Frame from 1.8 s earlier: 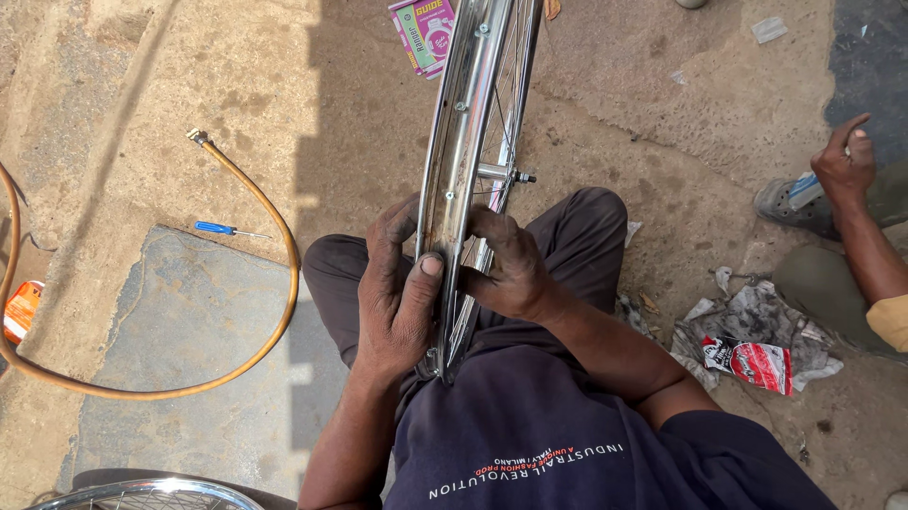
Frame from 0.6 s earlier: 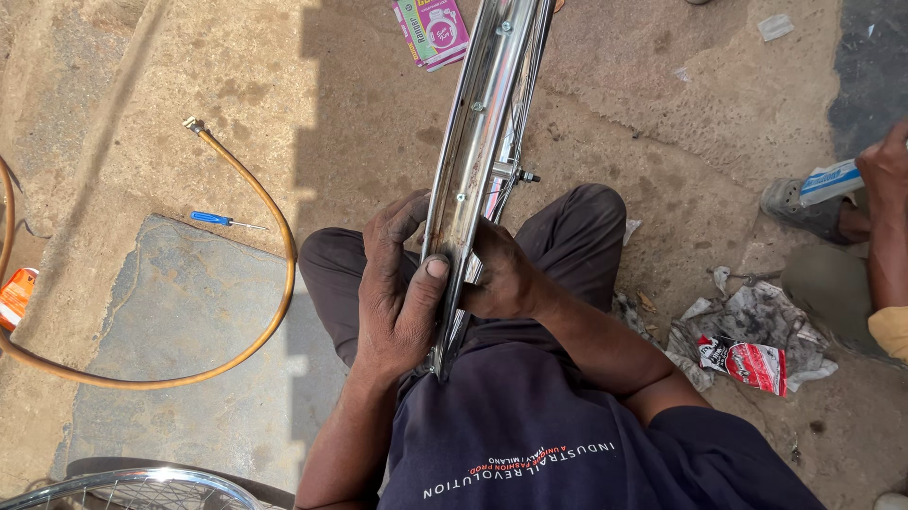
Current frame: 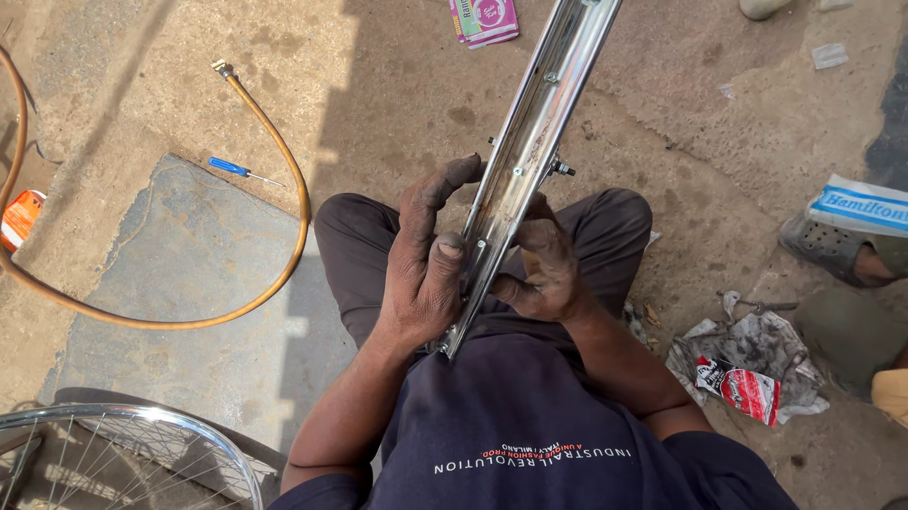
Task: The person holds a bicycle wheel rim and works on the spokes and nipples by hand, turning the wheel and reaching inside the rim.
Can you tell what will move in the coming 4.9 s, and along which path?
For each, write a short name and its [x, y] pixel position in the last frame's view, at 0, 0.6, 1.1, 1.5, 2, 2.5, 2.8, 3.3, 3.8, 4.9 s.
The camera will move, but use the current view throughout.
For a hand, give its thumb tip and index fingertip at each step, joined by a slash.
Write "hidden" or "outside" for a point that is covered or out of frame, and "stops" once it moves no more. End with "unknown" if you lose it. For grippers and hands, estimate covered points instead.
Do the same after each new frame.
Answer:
chrome spoked bicycle wheel: [522, 156] [511, 156] [523, 154] [525, 154] [497, 151] [494, 153] [506, 154] stops
small metal spoke wrench: hidden hidden hidden hidden [485, 241] [482, 265] [495, 254] [495, 253] [493, 256] hidden
left hand: [453, 244]/[461, 166] [446, 239]/[456, 161] [495, 237]/[481, 168] [470, 271]/[473, 212] [448, 243]/[446, 185] [449, 243]/[444, 184] [464, 247]/[452, 184] [469, 249]/[457, 186] [464, 250]/[451, 191] [458, 233]/[457, 166]
right hand: [481, 284]/[499, 232] [488, 256]/[512, 206] [484, 256]/[492, 219] [521, 230]/[518, 190] [484, 252]/[489, 223] [464, 295]/[500, 235] [453, 257]/[459, 226] [466, 262]/[475, 209] [459, 262]/[471, 211] [487, 269]/[510, 226]

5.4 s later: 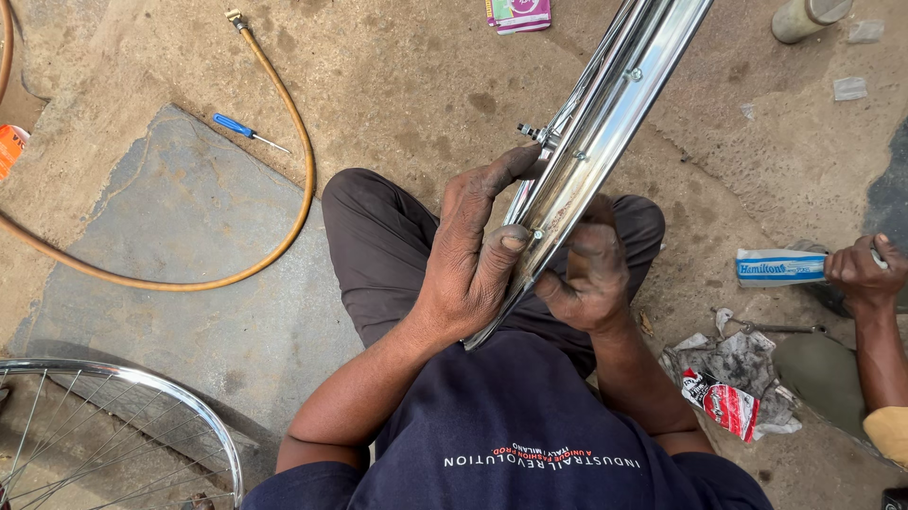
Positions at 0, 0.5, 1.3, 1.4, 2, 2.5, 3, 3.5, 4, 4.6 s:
chrome spoked bicycle wheel: [575, 153] [573, 147] [569, 144] [565, 148] [568, 155] [569, 152] [568, 154] [578, 154] [591, 147] [605, 154]
left hand: [522, 236]/[520, 162] [525, 237]/[509, 165] [498, 277]/[490, 216] [498, 269]/[489, 201] [528, 245]/[524, 175] [524, 241]/[520, 177] [533, 249]/[526, 182] [536, 249]/[523, 185] [520, 250]/[508, 195] [520, 255]/[507, 192]
right hand: [527, 275]/[555, 223] [528, 270]/[556, 212] [536, 198]/[522, 179] [540, 220]/[540, 185] [499, 280]/[520, 243] [499, 278]/[522, 237] [498, 287]/[525, 243] [514, 284]/[533, 235] [474, 251]/[493, 229] [504, 299]/[516, 264]

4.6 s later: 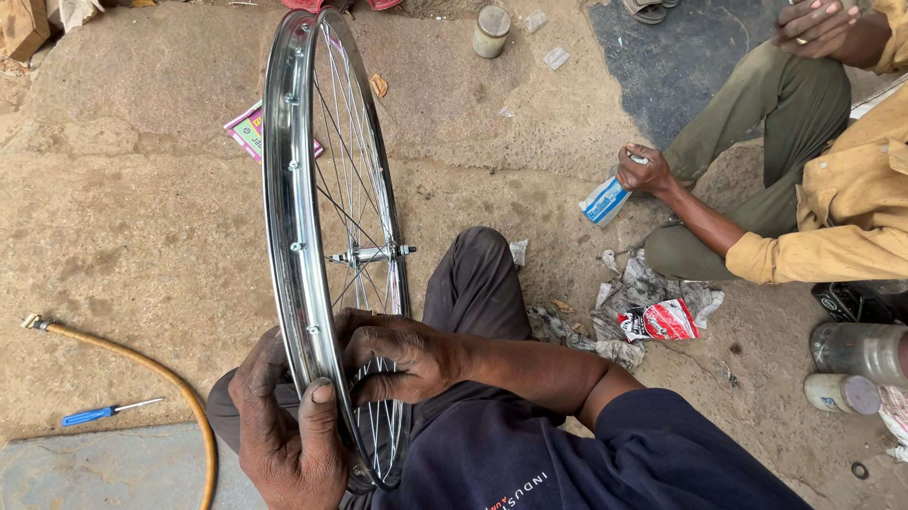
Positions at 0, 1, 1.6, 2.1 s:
chrome spoked bicycle wheel: [340, 252] [333, 265] [319, 266] [322, 265]
left hand: [319, 376]/[280, 335] [311, 313]/[290, 266] [314, 374]/[296, 323] [320, 376]/[284, 330]
right hand: [355, 407]/[340, 375] [340, 361]/[333, 336] [350, 341]/[337, 330] [342, 357]/[338, 321]

